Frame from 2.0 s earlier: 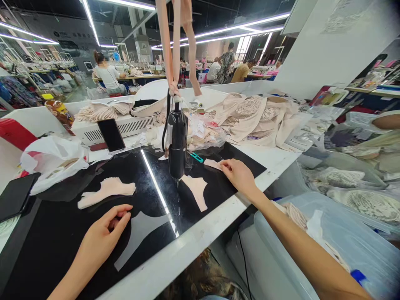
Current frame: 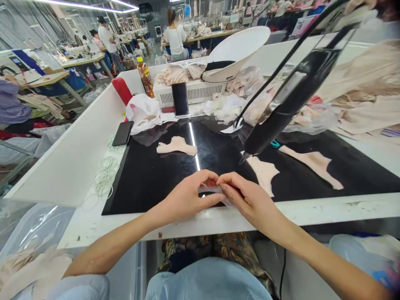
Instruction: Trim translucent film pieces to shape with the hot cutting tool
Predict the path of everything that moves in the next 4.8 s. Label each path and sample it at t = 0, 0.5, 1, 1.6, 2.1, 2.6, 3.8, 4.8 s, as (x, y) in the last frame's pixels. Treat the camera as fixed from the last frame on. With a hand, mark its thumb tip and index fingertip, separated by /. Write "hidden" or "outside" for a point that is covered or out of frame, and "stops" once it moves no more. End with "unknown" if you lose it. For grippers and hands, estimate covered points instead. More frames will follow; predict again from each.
translucent film piece: (219, 189) (218, 191) (212, 181) (213, 179) (208, 191) (212, 193) (208, 191) (205, 181)
left hand: (223, 196)/(222, 187) (213, 190)/(215, 192) (200, 175)/(194, 180) (196, 167)/(187, 179) (196, 177)/(193, 180) (208, 206)/(207, 204) (208, 191)/(204, 187) (196, 181)/(194, 184)
right hand: (222, 185)/(218, 189) (220, 180)/(216, 183) (228, 180)/(228, 185) (233, 179)/(244, 196) unknown

